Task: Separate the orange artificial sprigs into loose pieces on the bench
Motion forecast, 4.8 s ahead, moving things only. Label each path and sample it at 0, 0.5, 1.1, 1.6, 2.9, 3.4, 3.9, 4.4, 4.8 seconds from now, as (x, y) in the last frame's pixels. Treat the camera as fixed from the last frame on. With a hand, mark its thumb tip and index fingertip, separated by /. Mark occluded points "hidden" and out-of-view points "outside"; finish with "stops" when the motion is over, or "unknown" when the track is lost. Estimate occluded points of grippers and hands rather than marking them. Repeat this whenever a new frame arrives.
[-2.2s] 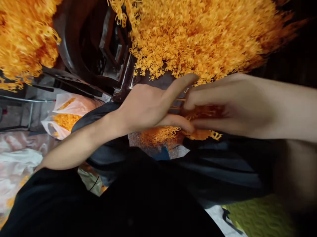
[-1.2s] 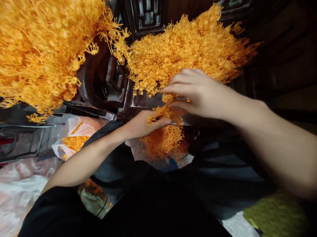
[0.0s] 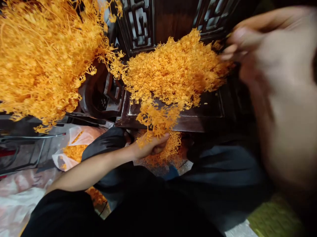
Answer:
orange artificial sprig: (158, 120) (149, 111) (151, 108) (160, 101) (158, 112) (159, 110) (169, 115) (168, 119) (164, 115)
left hand: (171, 130)/(157, 141) (161, 119)/(148, 134) (165, 119)/(150, 129) (171, 122)/(155, 128) (167, 126)/(149, 133) (168, 122)/(152, 129) (172, 123)/(153, 130) (169, 126)/(150, 131) (168, 125)/(151, 132)
right hand: (211, 50)/(221, 50) (156, 89)/(167, 97) (156, 91)/(151, 84) (166, 79)/(170, 84) (164, 77)/(165, 82) (182, 58)/(177, 67) (161, 111)/(164, 114) (187, 83)/(193, 86) (195, 64)/(190, 66)

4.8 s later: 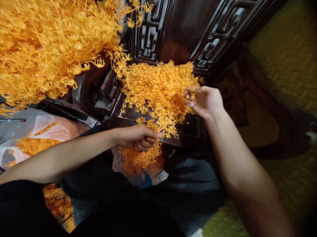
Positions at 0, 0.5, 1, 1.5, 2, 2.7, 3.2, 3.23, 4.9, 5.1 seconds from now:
orange artificial sprig: (161, 125) (161, 129) (156, 125) (163, 119) (154, 132) (154, 135) (160, 143) (158, 135) (143, 114) (133, 109)
left hand: (163, 135)/(145, 139) (166, 141)/(148, 142) (159, 138)/(141, 140) (163, 129)/(144, 134) (160, 144)/(143, 146) (162, 146)/(144, 144) (162, 149)/(142, 147) (161, 146)/(142, 146) (149, 125)/(128, 131) (141, 119)/(123, 128)
right hand: (192, 89)/(187, 89) (154, 111)/(158, 115) (177, 93)/(177, 96) (164, 98)/(172, 107) (162, 114)/(157, 110) (153, 130)/(146, 121) (203, 79)/(204, 90) (206, 78)/(206, 87) unknown

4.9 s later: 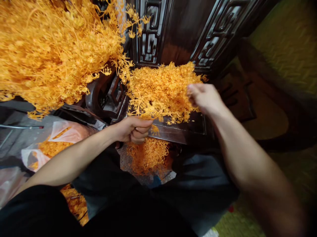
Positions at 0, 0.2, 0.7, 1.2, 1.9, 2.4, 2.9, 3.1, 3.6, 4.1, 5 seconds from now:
orange artificial sprig: (148, 113) (139, 109) (132, 103) (147, 105) (158, 113) (164, 123) (165, 108) (168, 106) (177, 109) (175, 106) (179, 112)
left hand: (153, 122)/(135, 129) (146, 117)/(130, 127) (142, 112)/(127, 123) (156, 112)/(140, 124) (168, 119)/(149, 128) (168, 135)/(162, 137) (172, 115)/(153, 119) (174, 113)/(157, 116) (176, 118)/(156, 122) (177, 115)/(157, 121) (180, 121)/(159, 126)

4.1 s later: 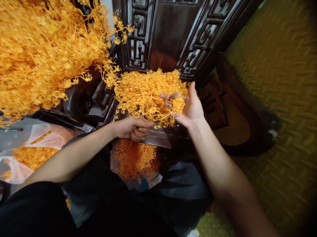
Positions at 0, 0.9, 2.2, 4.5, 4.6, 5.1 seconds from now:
orange artificial sprig: (154, 115) (157, 120) (154, 140) (146, 159) (143, 159) hidden
left hand: (155, 123)/(137, 128) (157, 129)/(138, 133) (153, 147)/(134, 148) (138, 160)/(139, 162) (141, 156)/(139, 156) (143, 151)/(140, 146)
right hand: (189, 82)/(172, 99) (159, 117)/(156, 114) (174, 105)/(177, 108) (203, 85)/(199, 83) (195, 86)/(194, 83) (159, 79)/(159, 70)

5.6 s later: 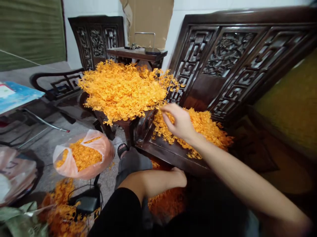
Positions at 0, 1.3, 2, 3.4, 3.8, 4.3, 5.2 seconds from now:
orange artificial sprig: hidden (209, 56) (209, 151) (211, 160) (212, 164) (213, 172) (190, 138)
left hand: (191, 182)/(193, 180) (159, 111)/(160, 106) (204, 138)/(205, 133) (201, 134)/(194, 136) (194, 133)/(189, 135) (195, 153)/(207, 148) (194, 145)/(184, 154)
right hand: (164, 114)/(157, 110) (249, 33)/(232, 43) (209, 134)/(207, 138) (194, 155)/(194, 152) (195, 152)/(193, 154) (192, 157)/(189, 155) (198, 147)/(204, 120)

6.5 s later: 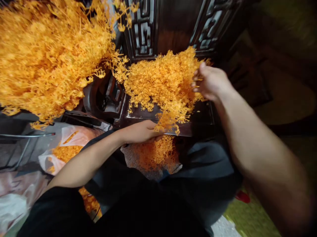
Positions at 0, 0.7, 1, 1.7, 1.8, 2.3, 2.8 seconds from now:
orange artificial sprig: (172, 115) (172, 109) (166, 108) (164, 103) (164, 104) (178, 125) (166, 107)
left hand: (170, 133)/(154, 141) (173, 120)/(161, 130) (164, 125)/(154, 132) (156, 112)/(156, 119) (159, 111)/(156, 116) (163, 132)/(161, 136) (153, 114)/(151, 120)
right hand: (204, 58)/(195, 70) (170, 96)/(166, 91) unknown

